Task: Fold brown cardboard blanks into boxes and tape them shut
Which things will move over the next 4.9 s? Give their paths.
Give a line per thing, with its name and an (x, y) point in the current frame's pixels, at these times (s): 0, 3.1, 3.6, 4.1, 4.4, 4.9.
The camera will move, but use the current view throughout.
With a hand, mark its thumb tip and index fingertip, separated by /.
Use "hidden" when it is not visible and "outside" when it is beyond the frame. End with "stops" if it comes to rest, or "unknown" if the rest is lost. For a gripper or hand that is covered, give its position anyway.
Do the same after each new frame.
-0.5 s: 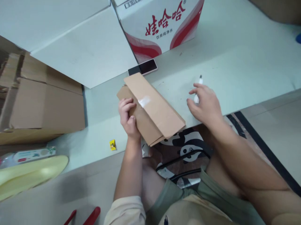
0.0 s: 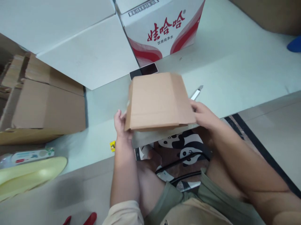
brown cardboard box: (159, 102) (156, 94) (170, 100) (297, 18) outside hidden
right hand: (179, 110)/(174, 108) (212, 83)/(189, 86) (205, 92)/(202, 93) (289, 64)/(297, 61) (235, 22)/(236, 18) (182, 84)/(181, 81)

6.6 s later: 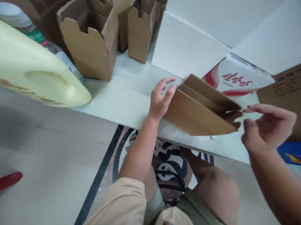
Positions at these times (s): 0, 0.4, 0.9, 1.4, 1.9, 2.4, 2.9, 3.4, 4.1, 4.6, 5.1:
brown cardboard box: (202, 108) (215, 120) (214, 111) (201, 112) (206, 95) (205, 109) (207, 113) (196, 123) (192, 118) (194, 119) (202, 121)
white utility knife: (215, 137) (215, 137) (215, 137) (215, 137) (215, 137) (215, 137) (215, 137) (215, 137) (213, 130) (238, 135) (262, 167)
left hand: (175, 84)/(176, 83) (211, 109)/(208, 110) (208, 111)/(208, 89) (201, 109)/(201, 102) (194, 107)/(194, 105) (201, 117)/(191, 119) (199, 132)/(188, 123) (222, 124)/(230, 109) (217, 117)/(222, 108) (219, 116)/(222, 105) (235, 119)/(229, 103)
right hand: (240, 119)/(249, 110) (243, 134)/(234, 120) (234, 126)/(258, 111) (243, 129)/(240, 114) (226, 138)/(234, 121) (239, 138)/(247, 124) (242, 141)/(231, 131) (240, 152)/(226, 140) (214, 140)/(215, 133) (245, 147)/(237, 137) (277, 175)/(275, 171)

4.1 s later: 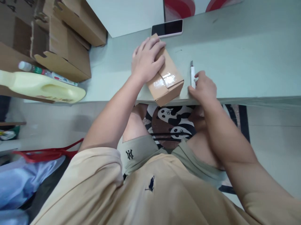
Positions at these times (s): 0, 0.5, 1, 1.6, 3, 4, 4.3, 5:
brown cardboard box: (164, 74) (163, 71) (171, 67) (172, 67) (173, 70) stops
white utility knife: (192, 76) (197, 68) (198, 93) (192, 93) (196, 98) (194, 101) (188, 99) (189, 99)
left hand: (163, 59)/(162, 45) (162, 57)/(161, 41) (170, 52)/(169, 32) (170, 54)/(173, 39) (170, 54)/(174, 40) (174, 62)/(177, 39) (169, 53)/(171, 43) (170, 56)/(170, 45)
right hand: (190, 87)/(192, 79) (195, 81)/(192, 72) (199, 98)/(194, 94) (189, 99)/(187, 101) (191, 101)/(187, 105) (190, 104)/(186, 106) (183, 102)/(178, 103) (186, 103)/(182, 108)

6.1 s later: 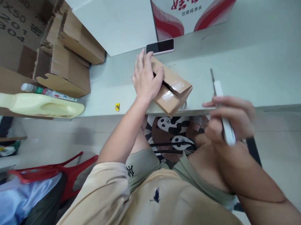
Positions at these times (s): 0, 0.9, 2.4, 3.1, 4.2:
brown cardboard box: (168, 86) (152, 89) (150, 112) (162, 76) hidden
white utility knife: (222, 109) (199, 85) stops
right hand: (209, 113)/(205, 111) (173, 103)/(172, 96) (182, 102)/(182, 105) (194, 81)/(192, 90) unknown

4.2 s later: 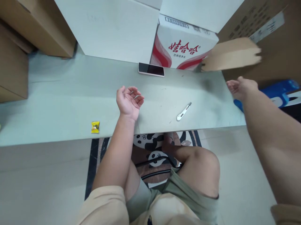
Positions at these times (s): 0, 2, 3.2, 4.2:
brown cardboard box: (12, 72) (160, 109) (151, 88) (165, 102)
left hand: (121, 81)/(133, 89) (97, 95)/(119, 94) (127, 93)/(129, 91) (158, 110)/(164, 101)

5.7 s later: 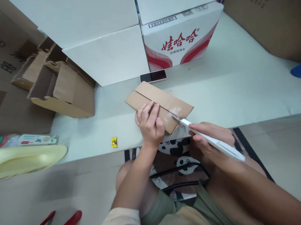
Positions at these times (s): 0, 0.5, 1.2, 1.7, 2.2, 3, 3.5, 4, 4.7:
brown cardboard box: (159, 108) (159, 106) (152, 112) (154, 107) (156, 105) (160, 123) (171, 151) (188, 124) (219, 76)
white utility knife: (209, 139) (203, 135) (198, 108) (194, 103) stops
left hand: (157, 118)/(160, 104) (158, 117)/(158, 103) (145, 125)/(146, 111) (130, 126)/(133, 119) (135, 121)/(134, 117) (131, 116)/(129, 117) unknown
right hand: (190, 137)/(184, 129) (181, 130)/(178, 121) (190, 115)/(195, 100) (173, 127)/(172, 111) (187, 109)/(189, 115) (204, 105)/(200, 111) (193, 111)/(190, 108) (217, 94)/(190, 97) (239, 103)/(239, 106)

